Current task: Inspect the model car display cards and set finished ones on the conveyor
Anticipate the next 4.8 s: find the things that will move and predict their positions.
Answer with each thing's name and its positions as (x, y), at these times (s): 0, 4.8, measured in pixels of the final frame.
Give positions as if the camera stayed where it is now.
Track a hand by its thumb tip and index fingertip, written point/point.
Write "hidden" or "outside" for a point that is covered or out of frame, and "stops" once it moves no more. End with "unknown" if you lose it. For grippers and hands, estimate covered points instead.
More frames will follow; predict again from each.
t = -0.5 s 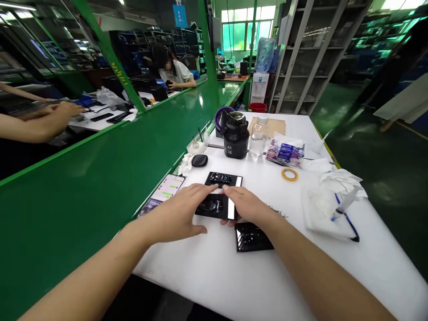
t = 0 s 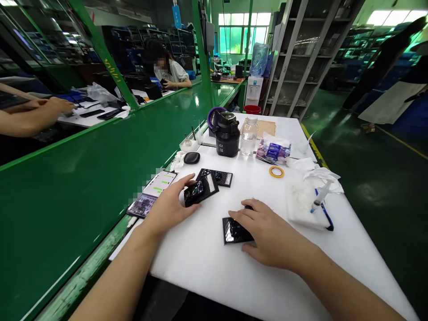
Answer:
black model car display card: (200, 189) (204, 198)
left hand: (198, 203)/(193, 174) (228, 131)/(222, 109)

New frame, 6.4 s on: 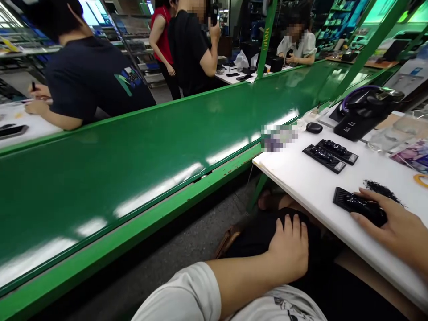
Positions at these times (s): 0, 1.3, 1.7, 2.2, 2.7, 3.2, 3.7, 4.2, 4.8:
black model car display card: (360, 206) (348, 198) (345, 198) (346, 198) (345, 199) (346, 199) (345, 200) (345, 201) (348, 198)
left hand: (310, 250)/(305, 224) (284, 126)/(275, 135) (278, 129)/(272, 133) (275, 134)/(272, 132) (274, 133)/(272, 131) (270, 133)/(272, 131) (272, 130)/(271, 133) stops
right hand: (359, 208)/(361, 192) (350, 207)/(341, 176) (354, 209)/(338, 182) (354, 208)/(338, 181) (350, 209)/(338, 183) (352, 208)/(337, 183) stops

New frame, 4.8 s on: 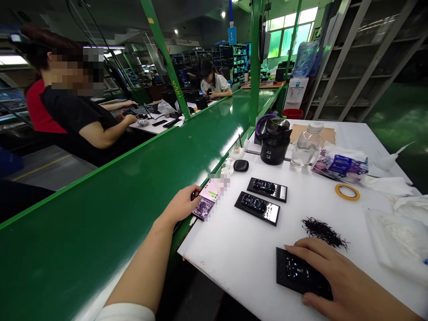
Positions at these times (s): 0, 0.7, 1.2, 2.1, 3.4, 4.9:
left hand: (202, 196)/(203, 195) (209, 197)/(203, 193) (210, 197)/(203, 192) (201, 205)/(203, 191) (204, 198)/(202, 194) (200, 192)/(202, 193)

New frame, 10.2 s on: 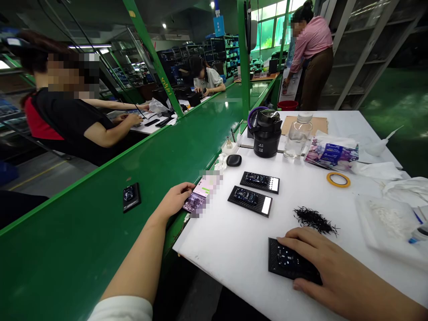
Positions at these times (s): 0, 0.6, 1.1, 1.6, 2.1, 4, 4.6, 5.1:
black model car display card: (294, 261) (293, 260) (293, 260) (293, 261) (291, 259) (277, 242) (285, 241) (285, 241)
black model car display card: (131, 197) (131, 197) (131, 197) (131, 197) (131, 197) hidden hidden (280, 299)
left hand: (193, 190)/(196, 189) (205, 190)/(200, 184) (203, 187)/(199, 183) (207, 196)/(199, 175) (205, 197)/(198, 175) unknown
right hand: (298, 278)/(276, 241) (298, 278)/(276, 242) (299, 279)/(276, 243) (299, 279)/(276, 242) (299, 278)/(274, 242) (285, 272)/(271, 226) (330, 261)/(307, 228) (427, 209)/outside

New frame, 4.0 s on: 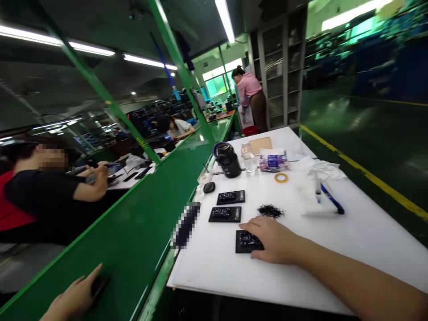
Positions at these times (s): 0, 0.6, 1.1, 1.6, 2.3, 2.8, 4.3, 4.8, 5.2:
black model car display card: (251, 241) (256, 238) (256, 238) (256, 238) (264, 191) (265, 193) (262, 195) (254, 200) (261, 186)
black model car display card: hidden hidden (257, 284) (251, 275) (251, 275) (251, 275) (251, 275) hidden hidden
clear plastic syringe: (318, 186) (318, 186) hidden hidden (320, 162) (286, 157) (277, 164) (261, 182) (311, 159)
right hand: (256, 259)/(241, 229) (277, 236)/(262, 219) (293, 182)/(291, 171) (304, 173)/(303, 164) (310, 161)/(308, 150) (290, 135)/(287, 167) (274, 140)/(284, 172) (251, 185)/(264, 190) (305, 146)/(307, 160)

